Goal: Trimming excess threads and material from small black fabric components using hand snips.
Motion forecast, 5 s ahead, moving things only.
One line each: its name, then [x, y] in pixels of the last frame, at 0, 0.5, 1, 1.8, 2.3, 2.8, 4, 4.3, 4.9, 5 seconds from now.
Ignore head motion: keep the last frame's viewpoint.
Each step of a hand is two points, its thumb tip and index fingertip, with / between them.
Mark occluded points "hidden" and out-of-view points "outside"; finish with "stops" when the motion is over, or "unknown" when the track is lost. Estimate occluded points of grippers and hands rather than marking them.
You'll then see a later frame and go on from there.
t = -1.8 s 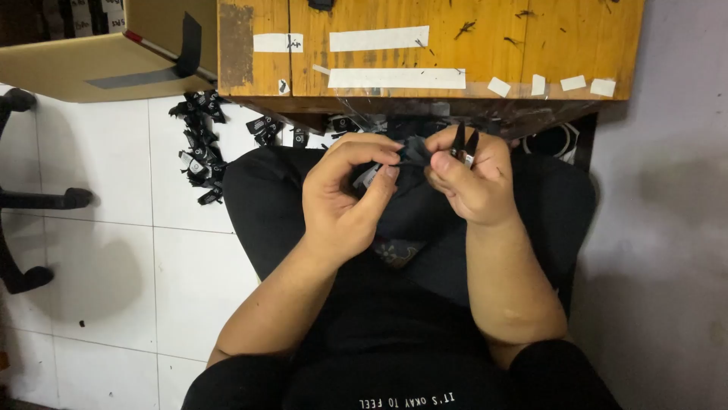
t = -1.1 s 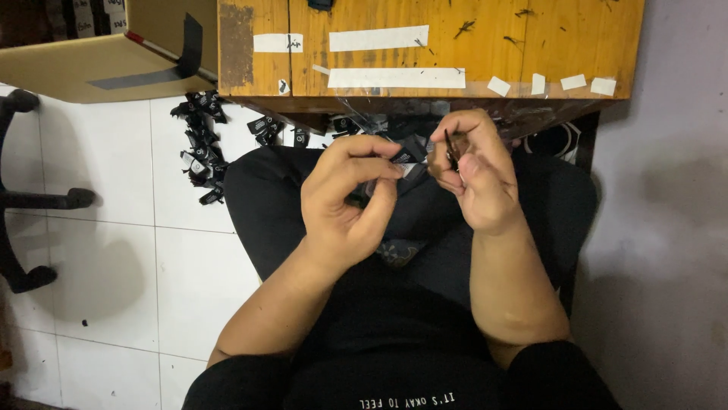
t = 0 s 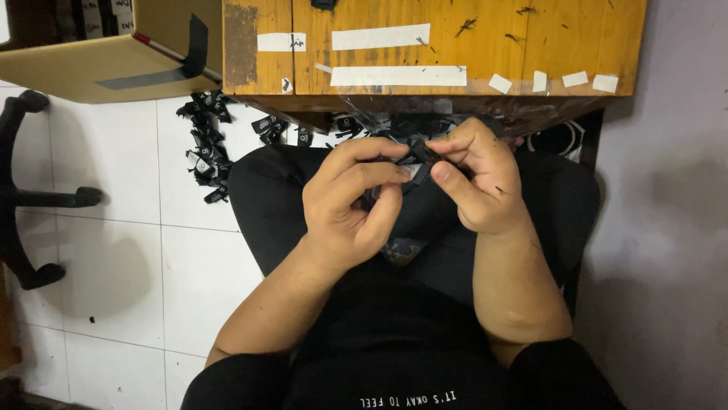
black hand snips: [439, 158] [439, 159] [438, 158] [439, 160] [440, 157] [468, 160] [429, 187] [437, 201] [415, 229] [423, 210]
black fabric label bundle: [408, 166] [412, 168] [412, 168] [411, 169] [411, 169] [403, 178] [396, 197] [384, 213] [364, 239] [377, 217]
left hand: [390, 171]/[409, 179] [395, 174]/[413, 180] [397, 174]/[415, 180] [393, 175]/[410, 180] [395, 174]/[410, 180] [399, 184]/[398, 190] [384, 200]/[376, 183] [355, 228]/[363, 215] [348, 249]/[336, 237] [362, 235]/[353, 223]
right hand: [438, 158]/[433, 147] [439, 154]/[432, 148] [438, 155]/[429, 150] [438, 161]/[431, 153] [440, 157]/[436, 151] [429, 169]/[431, 149] [393, 237]/[396, 167] [409, 204]/[411, 204] [373, 252]/[393, 204] [390, 220]/[403, 197]

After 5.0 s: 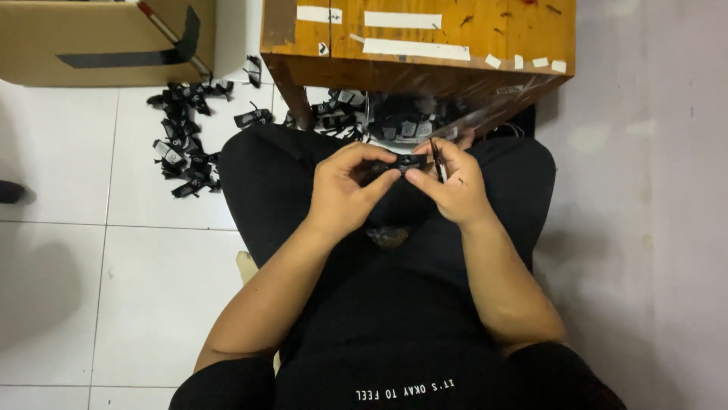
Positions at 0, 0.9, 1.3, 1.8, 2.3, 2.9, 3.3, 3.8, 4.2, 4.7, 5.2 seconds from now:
black hand snips: [437, 162] [509, 96] [463, 84] [508, 62] [520, 90] [480, 97] [467, 97] [469, 101] [472, 93] [480, 110] [483, 107]
black fabric label bundle: [404, 163] [462, 90] [437, 89] hidden hidden hidden hidden hidden hidden hidden hidden
black fabric label bundle: outside outside outside outside outside outside [441, 99] [447, 91] [446, 88] [437, 104] [438, 104]
left hand: [398, 172]/[394, 157] [414, 113]/[416, 88] [416, 113]/[418, 107] outside outside [336, 14]/[340, 16] [414, 113]/[415, 115] [451, 108]/[448, 86] [431, 98]/[441, 95] [427, 103]/[442, 95] [437, 105]/[449, 101]
right hand: [408, 173]/[418, 153] [480, 94]/[490, 90] [448, 80]/[451, 72] [490, 52]/[486, 53] [502, 77]/[497, 77] [458, 96]/[457, 81] [444, 108]/[437, 78] [433, 105]/[445, 101] [482, 92]/[448, 82] [445, 112]/[444, 106] [443, 113]/[448, 108]

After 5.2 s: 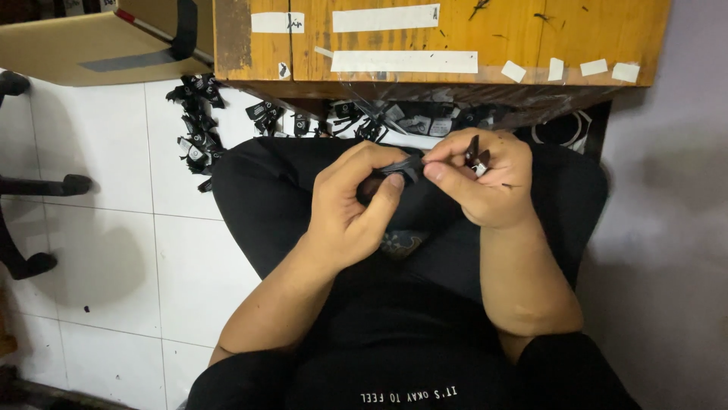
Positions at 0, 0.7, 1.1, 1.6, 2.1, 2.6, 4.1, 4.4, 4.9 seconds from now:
black hand snips: [475, 158] [462, 148] [426, 161] [427, 162] [432, 162] [467, 161] [450, 177] [447, 181] [445, 184]
black fabric label bundle: [397, 173] [377, 164] [374, 163] [388, 164] [389, 161] [395, 165] [386, 170] [389, 174] [390, 176]
left hand: [397, 172]/[413, 167] [384, 157]/[389, 153] [383, 161]/[389, 154] [400, 166]/[399, 151] [399, 166]/[397, 148] [410, 164]/[411, 167] [401, 164]/[407, 163] [404, 171]/[411, 173] [403, 175]/[410, 176]
right hand: [420, 164]/[427, 158] [472, 149]/[428, 132] [432, 167]/[406, 154] [434, 163]/[414, 152] [435, 157]/[419, 150] [425, 163]/[429, 155] [425, 188]/[424, 165] [421, 197]/[422, 168] [419, 195]/[416, 172]

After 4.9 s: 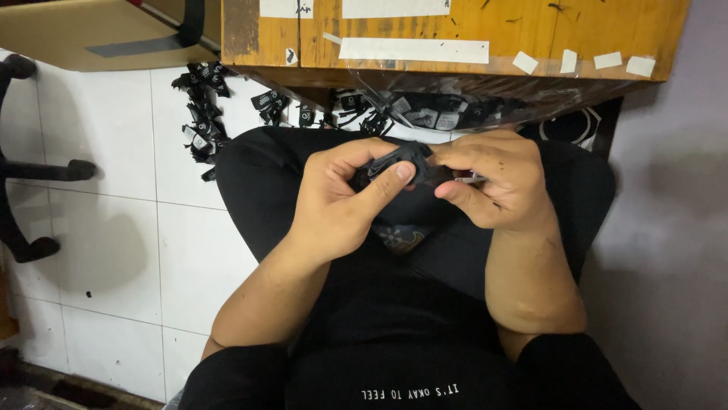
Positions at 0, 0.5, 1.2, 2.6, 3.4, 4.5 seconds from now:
black hand snips: [453, 174] [451, 178] [464, 163] [453, 162] [458, 162] [456, 177]
black fabric label bundle: [397, 164] [398, 166] [395, 159] [400, 161] [406, 173] [412, 188]
left hand: [411, 163]/[418, 165] [413, 166]/[420, 171] [406, 161]/[409, 157] [416, 163]/[418, 159] [418, 175]/[428, 171] [429, 190]/[438, 185]
right hand: [426, 185]/[423, 162] [422, 188]/[429, 171] [439, 164]/[433, 150] [428, 158]/[429, 152] [442, 167]/[430, 159] [442, 181]/[437, 172]

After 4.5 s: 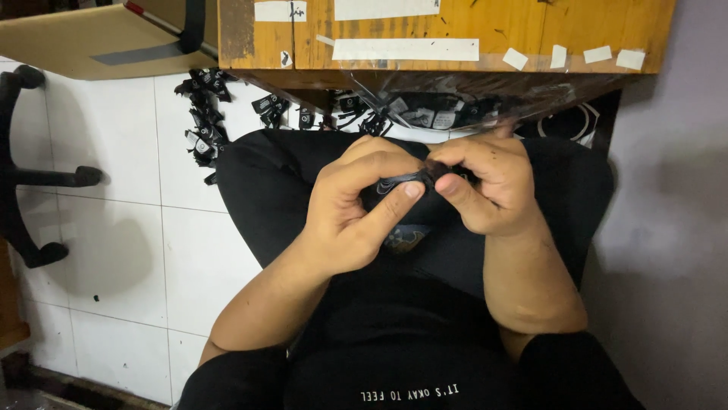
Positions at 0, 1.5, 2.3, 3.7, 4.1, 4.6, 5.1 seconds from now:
black hand snips: [448, 172] [447, 167] [443, 173] [437, 176] [452, 170] [460, 168] [468, 164]
black fabric label bundle: [402, 182] [394, 163] [393, 168] [386, 169] [383, 166] [390, 173] [392, 169]
left hand: [418, 184]/[428, 179] [406, 163]/[413, 165] [405, 169]/[414, 180] [399, 172]/[404, 183] [397, 167]/[402, 179] [408, 172]/[415, 180] [403, 173]/[410, 181]
right hand: [434, 176]/[429, 168] [421, 165]/[424, 162] [417, 178]/[425, 170] [412, 179]/[416, 177] [421, 182]/[424, 163] [410, 172]/[426, 167] [435, 178]/[433, 143]

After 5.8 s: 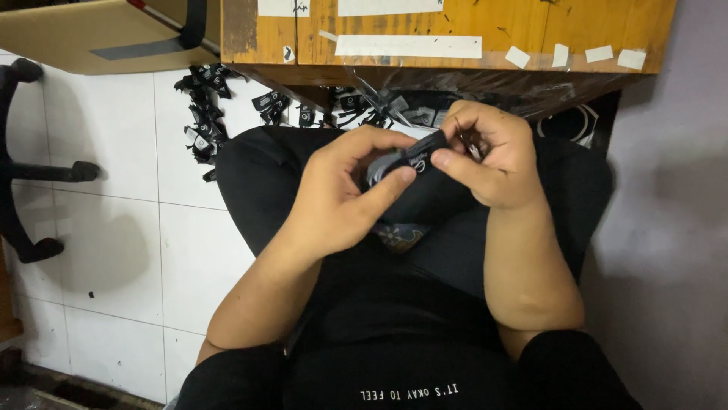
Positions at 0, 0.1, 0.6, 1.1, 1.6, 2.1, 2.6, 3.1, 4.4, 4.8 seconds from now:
black hand snips: [471, 145] [473, 142] [447, 156] [443, 156] [449, 153] [466, 146] [461, 151] [461, 151] [447, 155] [450, 157]
black fabric label bundle: [407, 157] [407, 153] [398, 153] [388, 148] [391, 141] [396, 153] [403, 156] [390, 149] [396, 153] [399, 156]
left hand: [409, 170]/[417, 143] [402, 161]/[404, 135] [402, 155]/[403, 143] [391, 143]/[388, 136] [386, 144]/[416, 129] [403, 155]/[425, 164] [407, 153]/[419, 177] [388, 145]/[396, 176] [401, 155]/[409, 166] [405, 155]/[416, 163]
right hand: [425, 153]/[441, 144] [432, 151]/[443, 143] [395, 162]/[408, 142] [397, 154]/[411, 145] [397, 160]/[414, 150] [427, 146]/[430, 129] [418, 158]/[425, 137] [438, 159]/[422, 127] [420, 154]/[421, 141] [422, 154]/[418, 144]

